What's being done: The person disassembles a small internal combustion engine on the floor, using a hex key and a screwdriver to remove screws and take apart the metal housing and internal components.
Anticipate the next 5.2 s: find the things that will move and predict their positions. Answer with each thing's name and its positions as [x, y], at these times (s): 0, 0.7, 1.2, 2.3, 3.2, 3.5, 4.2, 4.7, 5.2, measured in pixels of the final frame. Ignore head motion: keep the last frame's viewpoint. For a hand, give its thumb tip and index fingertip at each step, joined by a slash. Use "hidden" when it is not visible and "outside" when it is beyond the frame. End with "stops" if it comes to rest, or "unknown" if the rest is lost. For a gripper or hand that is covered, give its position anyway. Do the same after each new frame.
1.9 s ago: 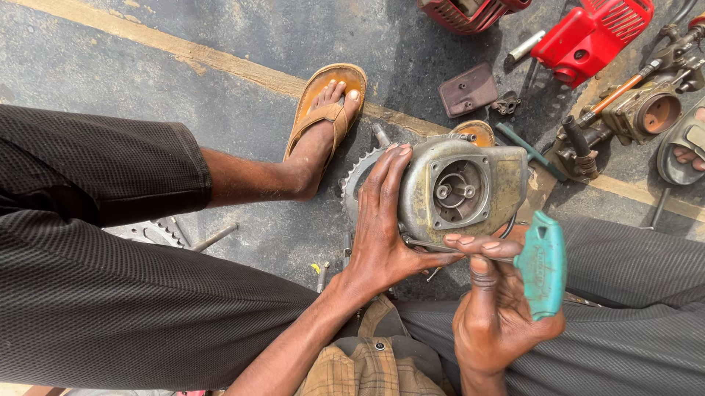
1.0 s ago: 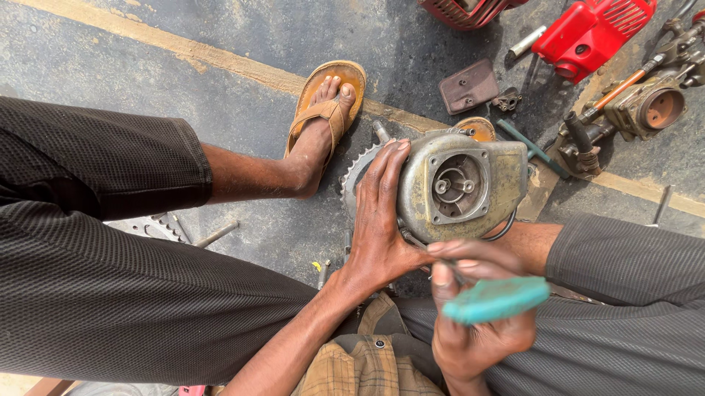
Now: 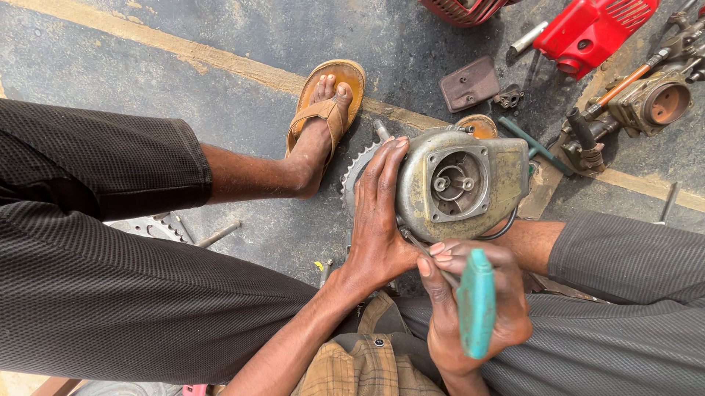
teal T-handle hex key: [475, 301] [470, 307] [485, 304] [485, 297] [500, 288] [500, 283] [552, 179] [526, 181] [509, 182]
left hand: [459, 252]/[399, 147] [457, 245]/[397, 149] [458, 244]/[400, 145] [459, 248]/[402, 144] [462, 254]/[401, 143] [460, 252]/[399, 146] [461, 246]/[396, 143] [456, 247]/[396, 142] [450, 233]/[396, 141]
right hand: [420, 257]/[445, 255] [418, 261]/[440, 250] [436, 257]/[446, 255] [430, 264]/[446, 254] [445, 255]/[463, 254] [460, 266]/[469, 251] [481, 169]/[501, 156] [449, 158]/[489, 152] [453, 161]/[461, 166]

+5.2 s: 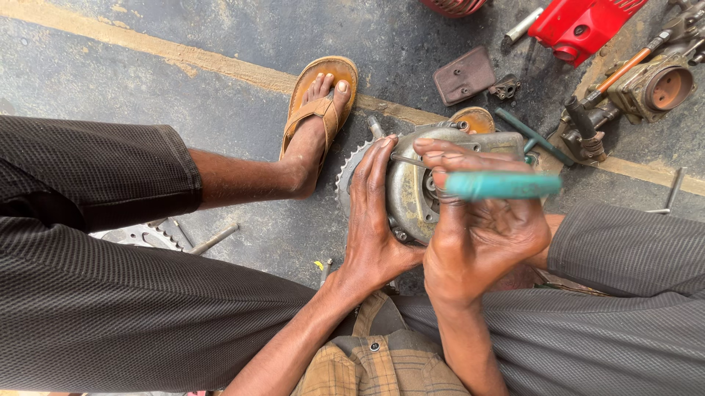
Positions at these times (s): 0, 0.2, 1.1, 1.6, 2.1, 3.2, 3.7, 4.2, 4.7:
teal T-handle hex key: [498, 185] [501, 172] [485, 180] [483, 191] [456, 177] [443, 180] [441, 180] [446, 174] [462, 180]
grey metal gearbox housing with sprocket: [430, 187] [426, 186] [444, 188] [451, 201] [443, 200] [435, 197] stops
left hand: [448, 234]/[385, 143] [446, 229]/[385, 143] [448, 227]/[393, 147] [442, 231]/[393, 161] [440, 224]/[384, 157] [414, 204]/[379, 159] [420, 209]/[373, 156] [403, 194]/[378, 159] [426, 213]/[375, 158]
right hand: [438, 165]/[447, 169] [442, 153]/[437, 148] [444, 170]/[457, 165] [436, 181]/[447, 161] [427, 181]/[442, 174] [433, 178]/[420, 174] [422, 187]/[464, 152] [419, 184]/[419, 169] [430, 178]/[441, 172]

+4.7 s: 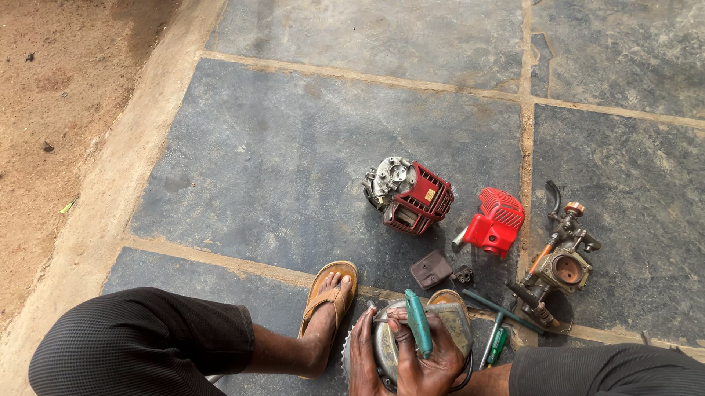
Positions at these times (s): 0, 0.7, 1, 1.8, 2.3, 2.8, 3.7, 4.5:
teal T-handle hex key: [418, 322] [403, 327] [404, 330] [407, 340] [402, 345] [413, 363] [411, 328] [409, 324]
grey metal gearbox housing with sprocket: [414, 343] [415, 345] [415, 348] [418, 354] stops
left hand: [410, 356]/[368, 312] [388, 342]/[371, 314] [401, 357]/[368, 318] [384, 362]/[370, 332] [368, 355]/[368, 339] [363, 354]/[369, 337] [360, 360]/[373, 339] [367, 351]/[368, 341]
right hand: [396, 322]/[401, 317] [388, 338]/[394, 318] [388, 336]/[403, 323] [383, 339]/[392, 334] [383, 349]/[390, 340] [401, 355]/[399, 342] [417, 345]/[422, 329] [413, 344]/[416, 326]

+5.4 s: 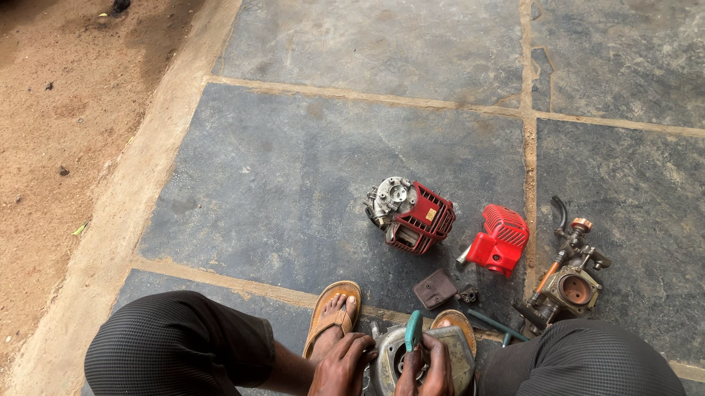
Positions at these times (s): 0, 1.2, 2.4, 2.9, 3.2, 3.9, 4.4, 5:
teal T-handle hex key: [413, 331] [416, 327] [446, 333] [445, 329] [442, 326] [438, 324] [443, 326] [442, 329]
grey metal gearbox housing with sprocket: [421, 363] [416, 357] [412, 359] [415, 351] [414, 350] [412, 346] [410, 351] [410, 355]
left hand: [372, 352]/[370, 340] [332, 319]/[341, 307] [424, 321]/[420, 314] [422, 313]/[418, 308] [422, 311]/[418, 303] [414, 309]/[421, 309] [413, 314]/[419, 311] [408, 318]/[416, 311]
right hand: [414, 346]/[418, 336] [416, 338]/[413, 340] [440, 346]/[448, 333] [439, 343]/[454, 325] [437, 339]/[455, 323] [432, 338]/[439, 325] [436, 334]/[447, 320] [436, 339]/[437, 330]

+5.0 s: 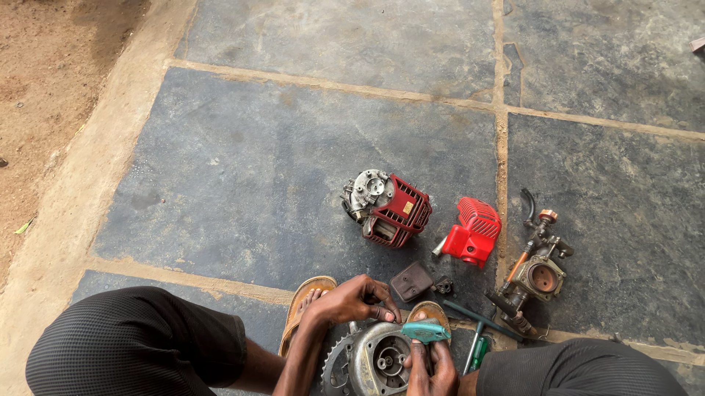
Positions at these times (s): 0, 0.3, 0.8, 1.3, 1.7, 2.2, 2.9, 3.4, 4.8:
teal T-handle hex key: [424, 331] [424, 331] [422, 330] [422, 330] [424, 331] [424, 332] [423, 331] [424, 333] [541, 364]
grey metal gearbox housing with sprocket: [392, 360] [390, 358] [388, 358] [389, 359] [390, 360] [391, 360] [389, 360] [391, 362] [401, 371]
right hand: [418, 341]/[420, 332] [417, 341]/[419, 329] [416, 340]/[417, 330] [415, 340]/[417, 330] [416, 341]/[418, 332] [417, 344]/[423, 328] [416, 343]/[419, 330] [417, 345]/[422, 328] [522, 357]/[520, 352]

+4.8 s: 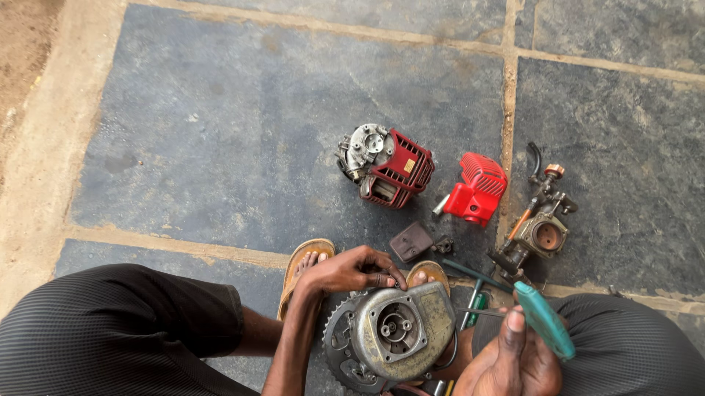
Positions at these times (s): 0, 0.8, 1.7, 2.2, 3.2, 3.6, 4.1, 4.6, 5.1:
teal T-handle hex key: [541, 319] [476, 277] [464, 280] [452, 271] [443, 272] [443, 264] [441, 267] [440, 260] [445, 261]
left hand: [393, 287]/[403, 286] [397, 290]/[408, 280] [395, 301]/[406, 289] [396, 300]/[408, 290] [394, 296]/[402, 286] stops
right hand: [522, 313]/[520, 308] [447, 274]/[453, 262] [443, 278]/[448, 274] [435, 272]/[439, 268] [427, 274]/[435, 271] [432, 278]/[430, 264] [423, 277]/[433, 272] [418, 274]/[424, 265] [428, 276]/[434, 261]

